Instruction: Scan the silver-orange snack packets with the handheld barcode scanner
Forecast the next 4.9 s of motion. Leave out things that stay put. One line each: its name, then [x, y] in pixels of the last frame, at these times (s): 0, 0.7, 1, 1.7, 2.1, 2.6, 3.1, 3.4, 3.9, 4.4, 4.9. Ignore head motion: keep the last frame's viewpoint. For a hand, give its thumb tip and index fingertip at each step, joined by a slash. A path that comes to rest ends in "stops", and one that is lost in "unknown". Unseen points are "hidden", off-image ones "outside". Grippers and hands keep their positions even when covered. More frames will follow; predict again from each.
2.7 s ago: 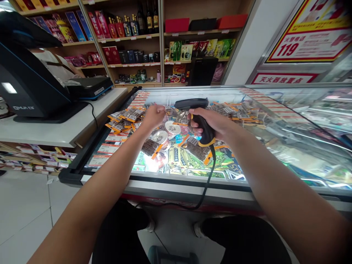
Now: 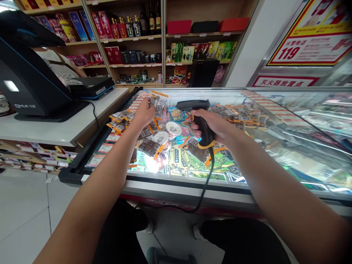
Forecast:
black handheld barcode scanner: [200, 119] [205, 114] [205, 114] [199, 123] [207, 114] [199, 119] [197, 116] [196, 121] [203, 113] [209, 109] [208, 111]
silver-orange snack packet: [159, 103] [144, 116] hidden hidden hidden hidden hidden hidden hidden hidden hidden
silver-orange snack packet: [199, 152] [197, 148] [176, 124] [153, 106] [137, 111] hidden hidden hidden hidden hidden hidden
silver-orange snack packet: hidden hidden hidden hidden [194, 117] [183, 119] [175, 117] [167, 108] [151, 110] hidden hidden
silver-orange snack packet: hidden hidden hidden hidden hidden hidden hidden hidden [192, 135] [193, 134] [180, 118]
left hand: [155, 108]/[156, 104] [197, 151]/[186, 142] [172, 120]/[173, 114] [148, 102]/[153, 92] [140, 110]/[142, 104] [182, 122]/[178, 115] [174, 120]/[175, 116] [168, 116]/[169, 110] [148, 105]/[150, 105] [193, 131]/[185, 124] [177, 121]/[177, 121]
right hand: [189, 113]/[194, 119] [196, 107]/[198, 112] [194, 109]/[199, 114] [187, 117]/[194, 124] [199, 109]/[203, 116] [190, 115]/[193, 122] [187, 111]/[189, 115] [185, 114]/[191, 121] [193, 105]/[196, 113] [202, 100]/[204, 108] [198, 104]/[201, 110]

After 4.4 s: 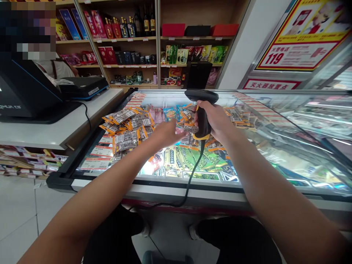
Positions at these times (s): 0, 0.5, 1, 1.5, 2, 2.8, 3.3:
black handheld barcode scanner: [202, 111] [201, 113] [195, 120] [200, 112] [190, 126] [206, 129] [209, 125]
silver-orange snack packet: [187, 136] [174, 120] [163, 108] [140, 115] hidden hidden hidden
silver-orange snack packet: hidden hidden hidden [184, 130] [177, 128] [173, 133] [173, 135]
left hand: [187, 132]/[179, 125] [171, 122]/[171, 122] [161, 114]/[160, 115] [142, 116]/[141, 118] [174, 127]/[172, 120] [174, 134]/[170, 124] [168, 132]/[172, 128]
right hand: [195, 102]/[198, 110] [191, 106]/[194, 112] [184, 115]/[190, 121] [195, 108]/[198, 116] [181, 120]/[183, 127] [193, 125]/[199, 132] [196, 118]/[200, 125]

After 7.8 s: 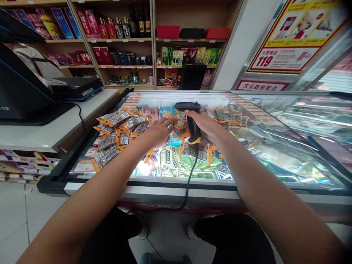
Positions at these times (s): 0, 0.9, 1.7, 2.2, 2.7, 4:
black handheld barcode scanner: [191, 120] [193, 117] [191, 123] [189, 121] [193, 113] [187, 133]
silver-orange snack packet: [179, 125] [162, 107] [142, 114] hidden hidden hidden
silver-orange snack packet: hidden [180, 129] [180, 129] [175, 131] [166, 113] [143, 112]
left hand: [168, 136]/[175, 132] [159, 112]/[159, 111] [151, 125]/[159, 118] [167, 130]/[161, 126] [162, 117]/[162, 101] [146, 113]/[149, 109]
right hand: [184, 111]/[184, 117] [186, 110]/[190, 115] [182, 116]/[185, 121] [181, 112]/[183, 119] [187, 102]/[187, 111] [186, 150]/[187, 138]

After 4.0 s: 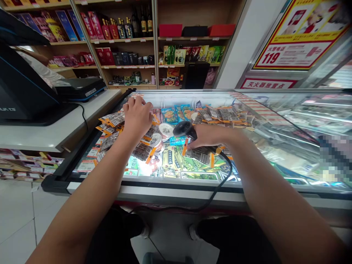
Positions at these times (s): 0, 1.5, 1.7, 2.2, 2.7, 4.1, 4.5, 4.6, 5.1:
black handheld barcode scanner: [190, 133] [195, 119] [195, 120] [196, 120] [193, 119] [194, 123] [192, 116] [193, 114] [192, 123]
silver-orange snack packet: [200, 154] [164, 111] [164, 111] [164, 112] [165, 112] hidden hidden hidden hidden
silver-orange snack packet: hidden hidden hidden hidden hidden [186, 132] [179, 126] [176, 125] [150, 101]
left hand: [148, 113]/[151, 109] [162, 116]/[160, 119] [162, 116]/[159, 119] [162, 116]/[159, 119] [163, 115]/[163, 118] [184, 135]/[185, 125] [179, 126]/[176, 121] [176, 125]/[169, 117] [154, 112]/[153, 99]
right hand: [189, 151]/[189, 138] [184, 120]/[192, 124] [184, 121]/[191, 125] [185, 121]/[191, 125] [182, 119]/[188, 125] [188, 116]/[192, 124] [187, 108]/[181, 117] [188, 107]/[183, 115] [183, 120]/[187, 124]

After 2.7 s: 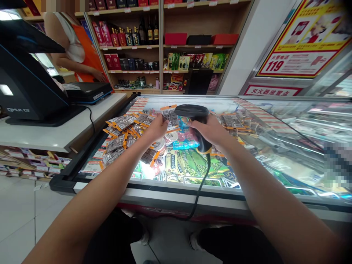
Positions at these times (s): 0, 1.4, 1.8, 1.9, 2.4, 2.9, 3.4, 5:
black handheld barcode scanner: [197, 125] [198, 128] [196, 122] [197, 120] [197, 129] [201, 125] [203, 131] [195, 125]
silver-orange snack packet: hidden [189, 137] [183, 131] [180, 129] [156, 106] [159, 110] hidden hidden
silver-orange snack packet: hidden hidden hidden hidden [169, 136] [169, 136] hidden [162, 111]
left hand: [167, 120]/[167, 122] [187, 140]/[188, 130] [182, 131]/[179, 126] [180, 130]/[173, 121] [159, 116]/[159, 104] [156, 113]/[154, 103] [184, 138]/[179, 135] [159, 112]/[159, 99]
right hand: [186, 124]/[192, 131] [192, 122]/[195, 129] [191, 114]/[186, 123] [193, 113]/[187, 120] [187, 125]/[192, 130] [190, 124]/[195, 128] [192, 127]/[197, 130] [185, 123]/[190, 127]

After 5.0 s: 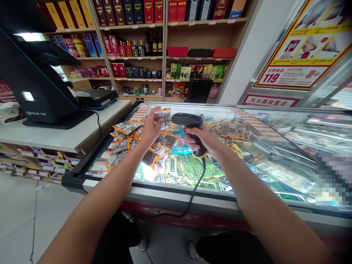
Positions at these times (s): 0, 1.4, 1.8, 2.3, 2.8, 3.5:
black handheld barcode scanner: [193, 132] hidden [202, 126] [197, 130] [191, 133] [201, 128]
silver-orange snack packet: hidden [192, 140] [183, 131] [172, 122] [144, 119] hidden
silver-orange snack packet: hidden hidden hidden hidden [182, 132] [188, 135]
left hand: [162, 119]/[162, 108] [189, 144]/[190, 136] [183, 136]/[175, 121] [173, 127]/[167, 113] [151, 123]/[151, 117] [188, 137]/[187, 132]

